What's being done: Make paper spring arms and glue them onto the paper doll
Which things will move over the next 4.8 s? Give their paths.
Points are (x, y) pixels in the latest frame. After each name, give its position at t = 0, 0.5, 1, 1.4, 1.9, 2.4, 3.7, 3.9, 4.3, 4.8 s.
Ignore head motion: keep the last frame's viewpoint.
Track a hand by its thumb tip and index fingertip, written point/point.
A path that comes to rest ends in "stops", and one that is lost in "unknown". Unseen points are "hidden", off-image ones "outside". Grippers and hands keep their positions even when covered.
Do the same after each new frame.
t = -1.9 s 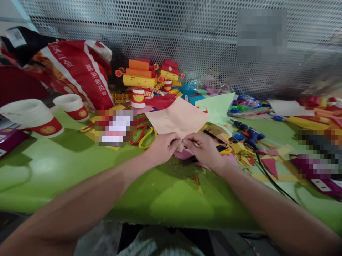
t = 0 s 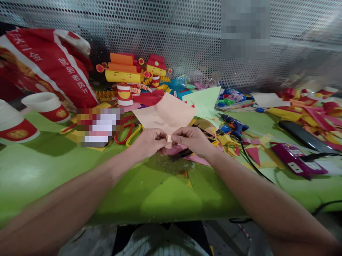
left hand: (171, 145)/(170, 145) (176, 144)/(172, 144) (172, 136)/(169, 143) (173, 137)/(171, 144) (172, 137)/(169, 145) (173, 139)/(169, 144) (171, 136)/(169, 142) (170, 136)/(168, 143) stops
right hand: (169, 139)/(170, 141) (171, 138)/(172, 141) (170, 136)/(172, 142) (171, 137)/(179, 146) (173, 135)/(178, 146) (173, 136)/(176, 145) (171, 139)/(170, 142) (171, 139)/(170, 141) (170, 138)/(172, 139) (170, 135)/(173, 138)

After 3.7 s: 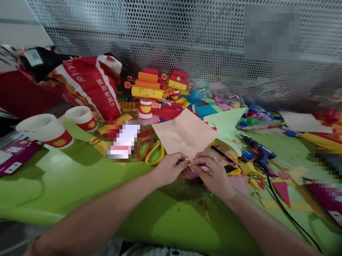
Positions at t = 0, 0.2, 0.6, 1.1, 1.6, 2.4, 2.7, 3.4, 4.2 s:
small peach paper strip: (190, 163) (189, 161) (190, 161) (192, 160) (192, 159) (190, 160) (204, 148) (209, 145) (216, 142)
scissors with red and yellow handles: (153, 146) (153, 146) (153, 146) (153, 146) (153, 146) (153, 146) (159, 148) (157, 144) (180, 148)
left hand: (194, 161)/(191, 166) (193, 160)/(190, 166) (194, 161)/(192, 165) (191, 161)/(191, 166) (196, 163)/(190, 164) (193, 161)/(189, 166) (161, 145)/(157, 143) (153, 150)/(156, 134) (174, 156)/(179, 141)
right hand: (193, 164)/(192, 166) (193, 163)/(192, 165) (192, 162)/(194, 164) (193, 160)/(196, 162) (193, 161)/(197, 159) (191, 162)/(187, 159) (201, 149)/(201, 150) (209, 146)/(207, 145) (217, 143)/(213, 143)

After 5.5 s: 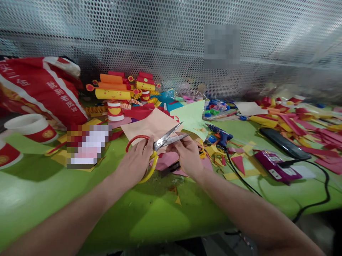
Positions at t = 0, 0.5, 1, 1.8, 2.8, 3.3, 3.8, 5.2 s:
small peach paper strip: (174, 139) (173, 140) (172, 140) (172, 140) (172, 135) (169, 137) (169, 139) (166, 139)
scissors with red and yellow handles: (155, 146) (155, 147) (155, 148) (155, 147) (140, 136) (132, 144) (121, 149) (121, 149)
left hand: (146, 157)/(152, 138) (146, 158)/(152, 139) (145, 157)/(152, 139) (144, 157)/(152, 137) (135, 144)/(137, 130) (139, 143)/(138, 132) (169, 144)/(172, 139) (168, 141)/(167, 138)

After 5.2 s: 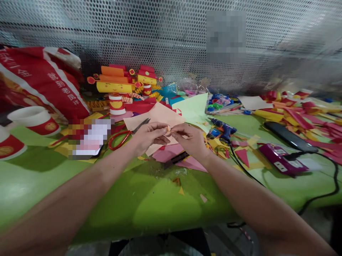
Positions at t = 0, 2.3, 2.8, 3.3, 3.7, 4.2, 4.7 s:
small peach paper strip: (168, 130) (161, 130) (159, 127) (156, 124) stops
blue hot glue gun: (224, 129) (226, 125) (219, 102) (197, 117) (184, 129) stops
left hand: (170, 131)/(169, 129) (162, 132)/(163, 130) (160, 131)/(161, 128) (156, 128)/(159, 125) (156, 128)/(158, 124) (159, 128)/(161, 123) (160, 128)/(162, 124)
right hand: (172, 134)/(169, 133) (218, 128)/(226, 124) (217, 110)/(223, 108) (187, 131)/(186, 130) (178, 137)/(179, 135) (177, 137)/(179, 133) (178, 136)/(179, 131)

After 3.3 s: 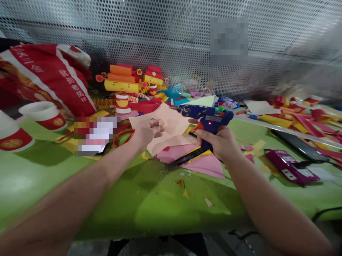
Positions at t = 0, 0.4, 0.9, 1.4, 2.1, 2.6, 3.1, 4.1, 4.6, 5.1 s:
small peach paper strip: (162, 124) (161, 124) (163, 125) (163, 124) (164, 125) (165, 124) (164, 125) (168, 126) (169, 129) (179, 130)
blue hot glue gun: (207, 119) (191, 130) (190, 131) (192, 130) (192, 131) (192, 130) (193, 130) (230, 124) (228, 130) (228, 130)
left hand: (162, 128)/(165, 125) (162, 128)/(165, 124) (165, 128)/(167, 123) (166, 128)/(168, 124) (166, 128)/(169, 123) (164, 122)/(166, 123) (162, 124)/(163, 122) (167, 127)/(167, 122) (174, 132)/(175, 125) (174, 134)/(177, 127)
right hand: (195, 132)/(194, 131) (185, 138)/(185, 136) (183, 138)/(185, 134) (184, 137)/(185, 132) (184, 138)/(184, 134) (185, 137)/(185, 132) (187, 138)/(186, 135) (225, 119)/(226, 125) (194, 122)/(192, 123) (181, 132)/(180, 135)

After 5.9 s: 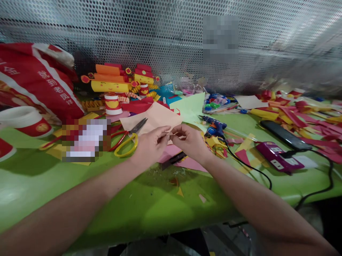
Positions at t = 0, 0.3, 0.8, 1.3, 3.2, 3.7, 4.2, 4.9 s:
small peach paper strip: (170, 132) (170, 133) (170, 133) (167, 131) (158, 124) (155, 122) stops
blue hot glue gun: (214, 126) (214, 126) (214, 126) (214, 126) (224, 122) (221, 102) (187, 121) (184, 125)
left hand: (168, 137)/(172, 128) (167, 140)/(171, 128) (167, 139)/(171, 128) (168, 135)/(168, 125) (160, 126)/(158, 126) (157, 123)/(155, 123) (151, 121)/(151, 123) (153, 123)/(154, 125)
right hand: (172, 139)/(171, 136) (172, 139)/(170, 136) (173, 139)/(169, 136) (171, 137)/(171, 132) (218, 119)/(225, 121) (206, 116)/(207, 113) (182, 133)/(183, 134) (179, 135)/(180, 134)

